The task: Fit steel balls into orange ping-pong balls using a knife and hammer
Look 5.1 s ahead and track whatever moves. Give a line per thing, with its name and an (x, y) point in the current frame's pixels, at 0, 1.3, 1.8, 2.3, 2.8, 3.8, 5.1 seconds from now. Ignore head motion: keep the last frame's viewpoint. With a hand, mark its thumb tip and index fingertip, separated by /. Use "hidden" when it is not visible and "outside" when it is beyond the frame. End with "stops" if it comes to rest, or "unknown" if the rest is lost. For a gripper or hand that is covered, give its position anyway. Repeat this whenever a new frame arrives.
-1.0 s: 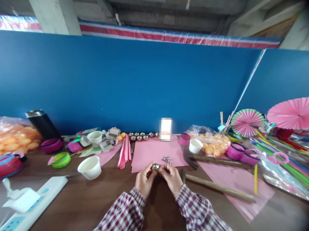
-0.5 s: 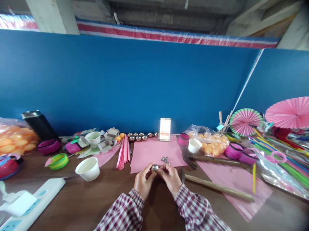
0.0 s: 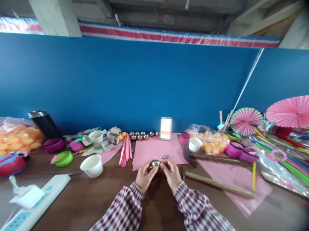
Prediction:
left hand: (156, 167)/(155, 158) (154, 163)/(156, 159) (149, 159)/(152, 156) (149, 161)/(151, 156) (152, 162)/(152, 157) (153, 163)/(153, 157) (153, 164)/(153, 157)
right hand: (161, 164)/(161, 164) (156, 168)/(156, 160) (175, 160)/(172, 162) (174, 159)/(172, 161) (162, 163)/(161, 164) (160, 164)/(160, 167) (159, 164)/(158, 167)

